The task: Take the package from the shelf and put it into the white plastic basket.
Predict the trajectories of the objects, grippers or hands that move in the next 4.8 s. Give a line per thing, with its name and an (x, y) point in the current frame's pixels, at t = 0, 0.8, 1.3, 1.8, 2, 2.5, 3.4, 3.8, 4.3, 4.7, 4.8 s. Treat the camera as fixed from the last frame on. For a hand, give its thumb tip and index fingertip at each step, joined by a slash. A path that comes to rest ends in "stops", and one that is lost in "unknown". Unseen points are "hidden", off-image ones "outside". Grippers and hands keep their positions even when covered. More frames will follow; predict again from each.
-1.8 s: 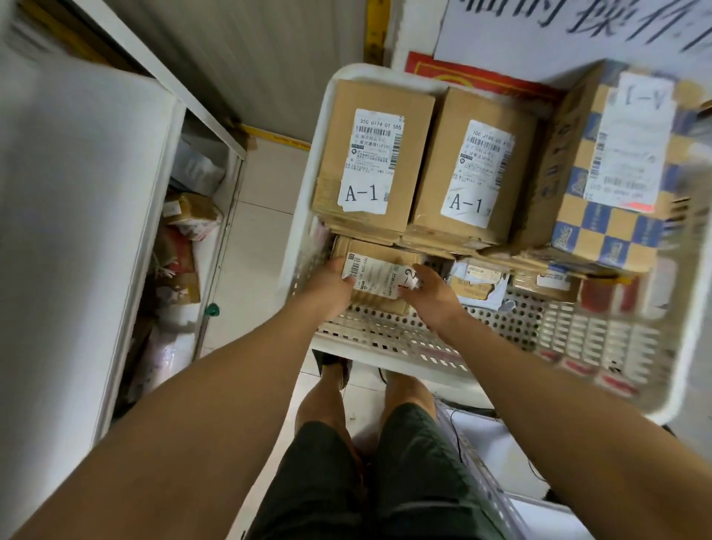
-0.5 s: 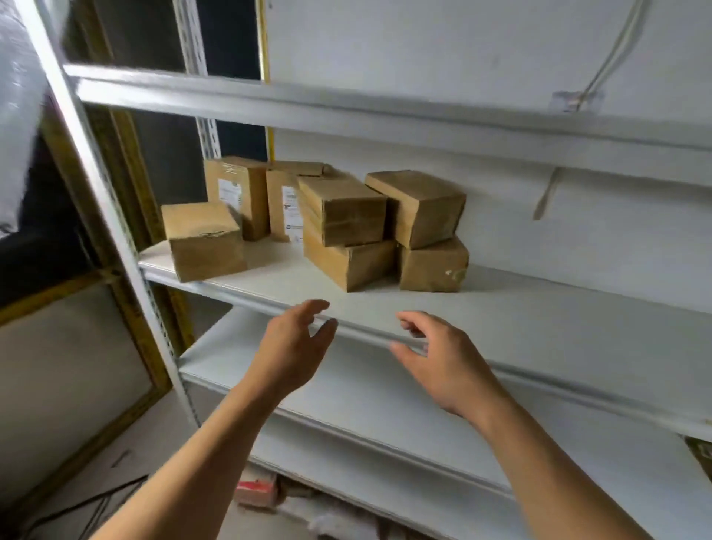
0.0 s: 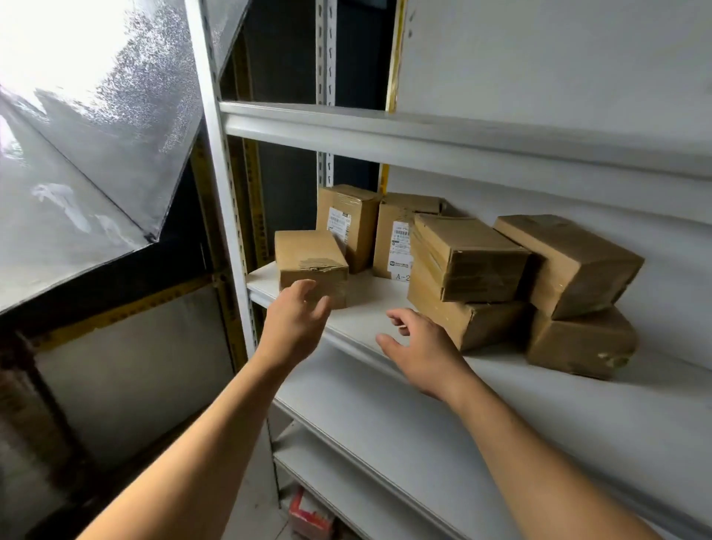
cardboard box labeled A-2: (310, 265) (311, 263) (284, 253) (310, 301) (329, 306) (501, 463) hidden hidden hidden hidden hidden
left hand: (329, 295)/(314, 280) (283, 253)/(290, 269) (299, 311)/(294, 281) (279, 295)/(261, 281) (301, 304)/(291, 274) (463, 457)/(453, 403) unknown
right hand: (380, 331)/(386, 308) (330, 260)/(339, 257) (313, 251)/(322, 251) (342, 287)/(337, 275) (363, 302)/(361, 282) (544, 500)/(567, 440) unknown

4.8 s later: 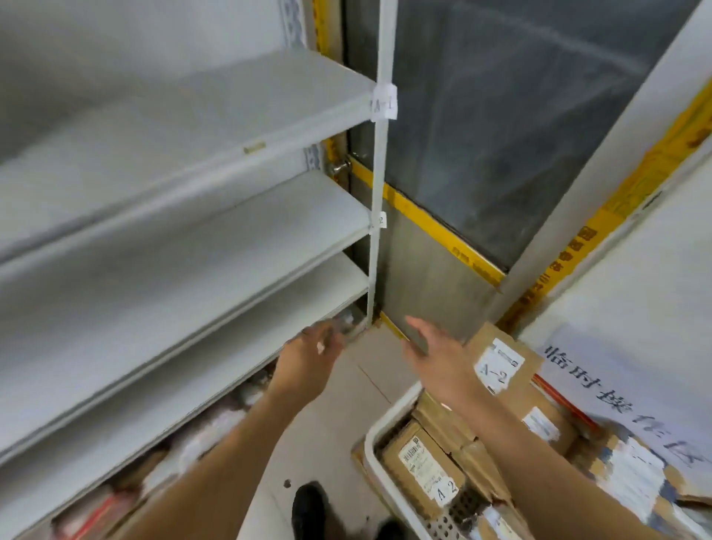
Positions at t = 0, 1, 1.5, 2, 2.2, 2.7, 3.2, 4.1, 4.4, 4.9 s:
cardboard box labeled A-1 with 0180 sticker: outside outside outside outside outside outside (104, 224) (590, 425) (586, 428) (568, 426)
left hand: (339, 331)/(340, 323) outside outside outside outside outside (41, 240)/(69, 206) (553, 403)/(559, 388) (557, 404)/(547, 385) (529, 406)/(536, 386)
right hand: (402, 342)/(405, 317) outside outside outside outside outside (171, 244)/(192, 192) (599, 461)/(609, 436) (606, 462)/(610, 447) (591, 468)/(596, 449)

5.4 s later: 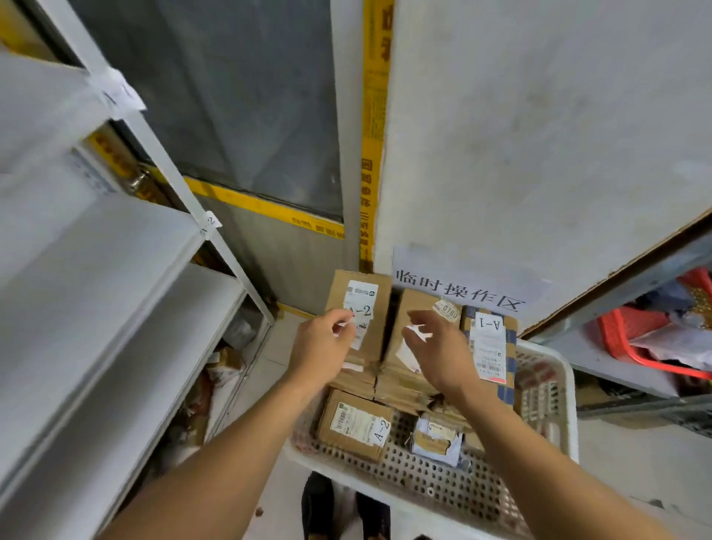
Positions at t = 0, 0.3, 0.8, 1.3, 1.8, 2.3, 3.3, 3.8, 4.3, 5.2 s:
taped cardboard box with shipping label: hidden hidden hidden hidden hidden hidden (446, 316) (509, 363) (621, 400) (583, 414)
left hand: (353, 323)/(353, 313) (189, 334)/(191, 326) outside unknown
right hand: (406, 328)/(408, 315) (267, 313)/(266, 289) outside unknown

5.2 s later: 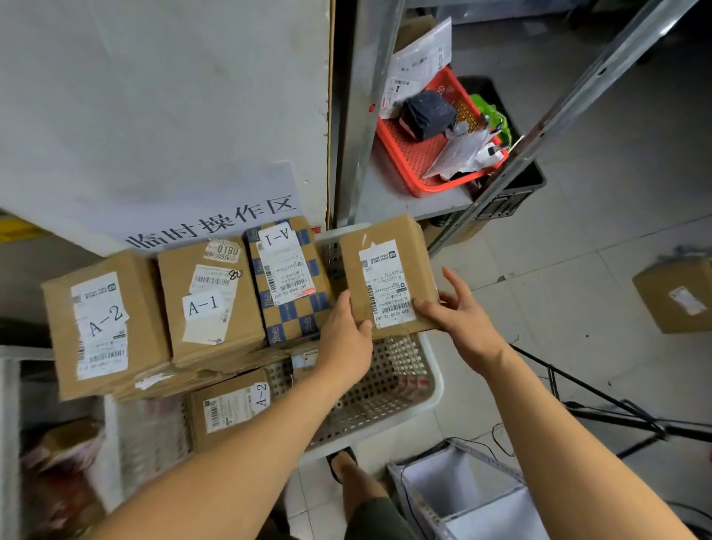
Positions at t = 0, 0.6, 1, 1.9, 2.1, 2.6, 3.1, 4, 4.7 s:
taped cardboard box with shipping label: (388, 278) (379, 271) (365, 275) (366, 323) stops
left hand: (367, 317)/(351, 286) (386, 295)/(367, 280) (372, 302)/(342, 290) (274, 310)/(280, 290) (76, 352)/(86, 325) unknown
right hand: (414, 304)/(438, 268) (395, 294)/(412, 275) (383, 308)/(398, 282) (336, 290)/(329, 274) (194, 302)/(184, 280) unknown

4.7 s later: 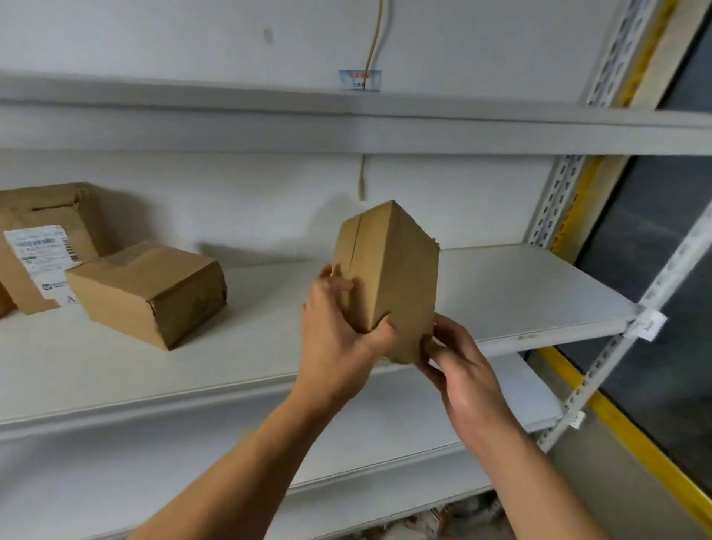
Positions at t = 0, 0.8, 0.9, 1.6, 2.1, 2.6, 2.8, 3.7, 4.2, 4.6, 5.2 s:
worn cardboard box with shipping label: (387, 281) outside outside outside outside outside outside outside stops
brown cardboard box with shipping label: (148, 293) (148, 293) (148, 293) (148, 293) (148, 293) (148, 293) (148, 293) (148, 293) (148, 293) (148, 293) (174, 292)
left hand: (394, 321)/(355, 289) outside outside outside outside outside outside outside (527, 504)/(521, 474) (315, 362)/(311, 332) (130, 294)/(82, 293)
right hand: (432, 335)/(429, 312) outside outside outside outside outside outside outside outside/(584, 501) (384, 367)/(369, 335) (187, 265)/(210, 246)

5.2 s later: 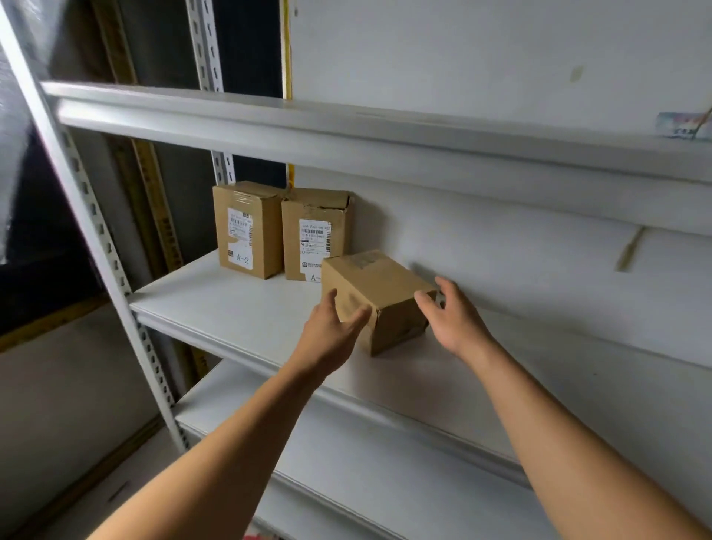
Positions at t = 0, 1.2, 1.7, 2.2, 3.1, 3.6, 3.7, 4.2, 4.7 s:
brown cardboard box with shipping label: (378, 298) (529, 355) outside hidden hidden hidden hidden hidden hidden
left hand: (370, 301)/(333, 284) (530, 396)/(500, 351) outside outside unknown
right hand: (416, 289)/(436, 275) (564, 455)/(610, 414) unknown

